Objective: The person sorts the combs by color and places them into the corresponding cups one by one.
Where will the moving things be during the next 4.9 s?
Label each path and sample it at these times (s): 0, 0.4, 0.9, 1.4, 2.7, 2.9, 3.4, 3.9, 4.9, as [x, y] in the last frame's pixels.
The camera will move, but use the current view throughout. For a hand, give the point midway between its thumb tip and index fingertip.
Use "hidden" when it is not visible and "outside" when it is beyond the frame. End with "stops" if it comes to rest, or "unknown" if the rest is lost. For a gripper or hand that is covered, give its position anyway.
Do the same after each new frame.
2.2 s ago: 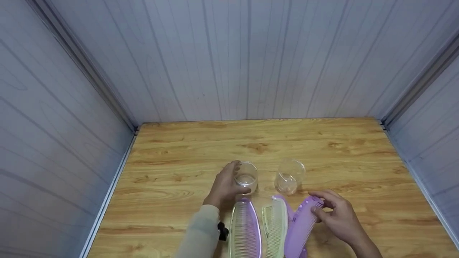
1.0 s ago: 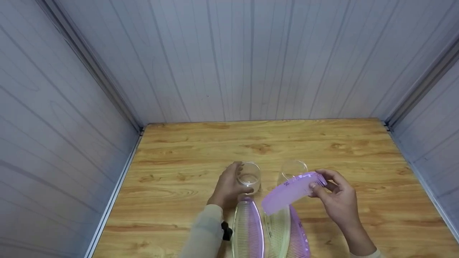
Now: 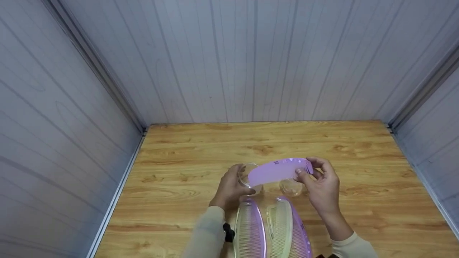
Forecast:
purple comb: [279, 171] [274, 169] [265, 168] [260, 170] [257, 173] stops
right hand: [300, 164] [292, 163] [281, 160] [272, 160] [270, 168] [272, 173] [274, 185] [277, 194] [279, 204]

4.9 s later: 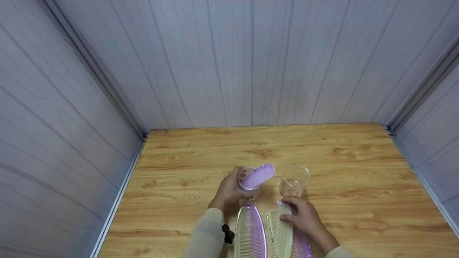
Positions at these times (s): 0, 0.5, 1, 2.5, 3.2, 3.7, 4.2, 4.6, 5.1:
pale yellow comb: [284, 235] [284, 235] [284, 235] [289, 234] [290, 232] [290, 230] [290, 226] [293, 218] [304, 201]
right hand: [279, 207] [277, 207] [277, 212] [287, 206] [293, 204] [295, 202] [299, 200] [305, 194] [323, 180]

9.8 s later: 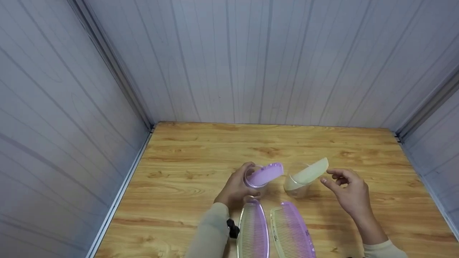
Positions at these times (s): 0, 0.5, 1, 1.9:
right hand: [322, 174] [313, 183] [305, 189] [288, 200]

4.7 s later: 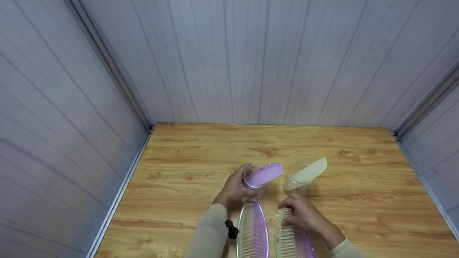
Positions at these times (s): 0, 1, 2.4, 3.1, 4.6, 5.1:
pale yellow comb: [285, 238] [292, 232] [303, 202] [317, 187] [327, 167] [318, 170]
right hand: [278, 215] [288, 205] [315, 182] [334, 170] [347, 160] [335, 158]

